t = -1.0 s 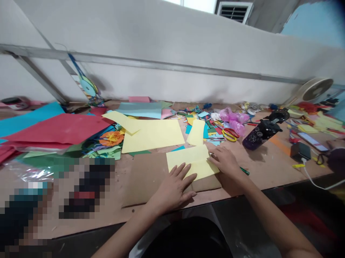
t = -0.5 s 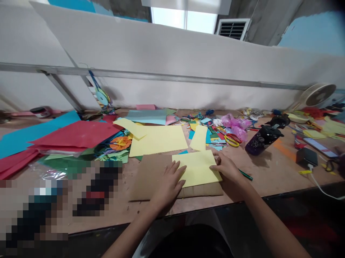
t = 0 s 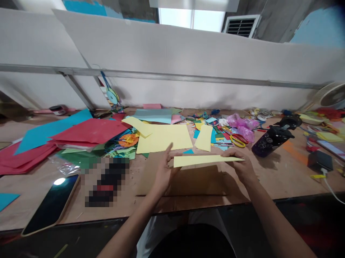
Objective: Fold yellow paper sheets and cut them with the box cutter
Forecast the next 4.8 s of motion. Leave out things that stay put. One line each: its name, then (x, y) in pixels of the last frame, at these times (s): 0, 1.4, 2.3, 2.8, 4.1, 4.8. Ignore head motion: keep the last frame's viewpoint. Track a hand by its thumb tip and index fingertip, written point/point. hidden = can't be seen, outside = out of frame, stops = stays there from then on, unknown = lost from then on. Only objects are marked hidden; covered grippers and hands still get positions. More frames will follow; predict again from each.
yellow paper sheet: (205, 160) (195, 174) (195, 175) (196, 173) (194, 173) (196, 171)
left hand: (180, 161)/(174, 145) (175, 179)/(171, 188) (172, 180)/(170, 184) (179, 183)/(189, 181) (194, 200)/(199, 182) (191, 199)/(195, 185)

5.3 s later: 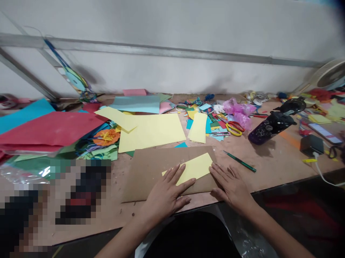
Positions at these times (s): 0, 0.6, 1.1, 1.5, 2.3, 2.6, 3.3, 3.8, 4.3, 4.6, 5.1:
yellow paper sheet: (190, 169) (189, 171) (187, 174) (190, 168) (190, 168) (188, 165) (185, 168) (186, 168) (188, 166) (190, 163) (193, 162)
green box cutter: (240, 161) (240, 161) (240, 161) (239, 160) (227, 161) (230, 165) (227, 168) (223, 171) (220, 171) (219, 170) (217, 172)
left hand: (189, 197)/(195, 179) (175, 207)/(180, 185) (166, 209)/(171, 189) (197, 191)/(198, 169) (192, 183)/(196, 166) (189, 176)/(194, 162) (207, 183)/(207, 165) (207, 183)/(208, 165) (209, 177)/(208, 160) (193, 171)/(199, 161) (195, 171)/(201, 161)
right hand: (212, 186)/(208, 167) (205, 194)/(199, 175) (219, 176)/(213, 164) (244, 164)/(239, 158) (228, 160)/(222, 160) (230, 162)/(225, 165) (228, 168)/(223, 168) (224, 171)/(219, 171) (220, 172)/(216, 171) stops

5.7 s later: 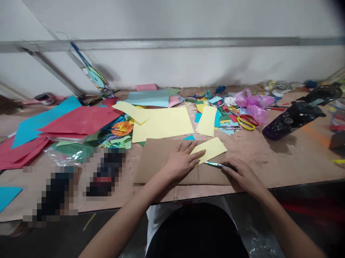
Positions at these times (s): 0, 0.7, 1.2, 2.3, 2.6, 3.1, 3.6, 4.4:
green box cutter: (222, 166) (216, 169) (212, 172) (220, 168) (222, 166) (223, 167) (223, 167) (219, 166)
right hand: (223, 166)/(219, 166) (218, 169)/(213, 169) (213, 172)/(210, 172) (224, 169)/(221, 169) (226, 168)/(222, 168) stops

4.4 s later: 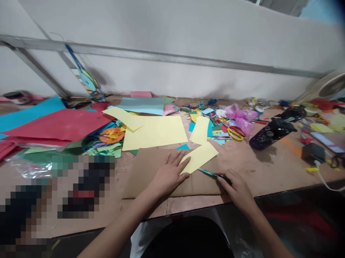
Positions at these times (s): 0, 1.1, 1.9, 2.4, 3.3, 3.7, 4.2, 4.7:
green box cutter: (215, 176) (235, 161) (236, 162) (231, 167) (207, 177) (204, 181) (202, 183) (200, 186)
right hand: (221, 176)/(217, 176) (237, 162)/(234, 159) (236, 163)/(233, 160) (228, 167)/(224, 164) (209, 178)/(205, 177) (207, 180)/(203, 180) (205, 183)/(200, 182) (207, 187)/(202, 186)

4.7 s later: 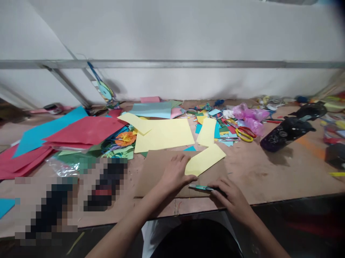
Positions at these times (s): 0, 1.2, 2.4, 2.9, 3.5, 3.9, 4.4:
yellow paper sheet: (204, 162) (207, 163) (189, 165) (189, 164) (185, 167) (185, 166) hidden
yellow paper strip: (205, 161) (206, 131) stops
green box cutter: (206, 188) (205, 192) (209, 191) (224, 180) (226, 172) (225, 168) (225, 166)
left hand: (196, 175)/(192, 159) (200, 140)/(195, 136) (188, 158)/(176, 147) (190, 174)/(195, 162) stops
right hand: (213, 189)/(207, 188) (211, 193)/(208, 192) (215, 192)/(209, 190) (229, 181)/(225, 179) (231, 175)/(227, 173) (230, 170)/(226, 167) (229, 167)/(225, 165)

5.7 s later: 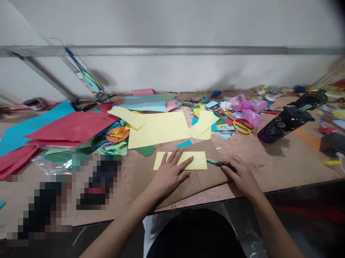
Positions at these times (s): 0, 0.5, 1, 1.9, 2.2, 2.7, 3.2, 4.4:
green box cutter: (222, 163) (223, 172) (222, 173) (222, 171) (221, 171) (219, 172) (217, 173) (214, 173)
left hand: (188, 171)/(192, 158) (191, 172)/(194, 160) (191, 174)/(194, 160) (199, 178)/(200, 161) (200, 178)/(200, 161) unknown
right hand: (223, 165)/(219, 163) (226, 172)/(219, 170) (225, 174)/(219, 172) (224, 172)/(219, 170) (223, 172)/(218, 171) (223, 173)/(217, 170) (220, 173)/(214, 172) (216, 173)/(210, 171)

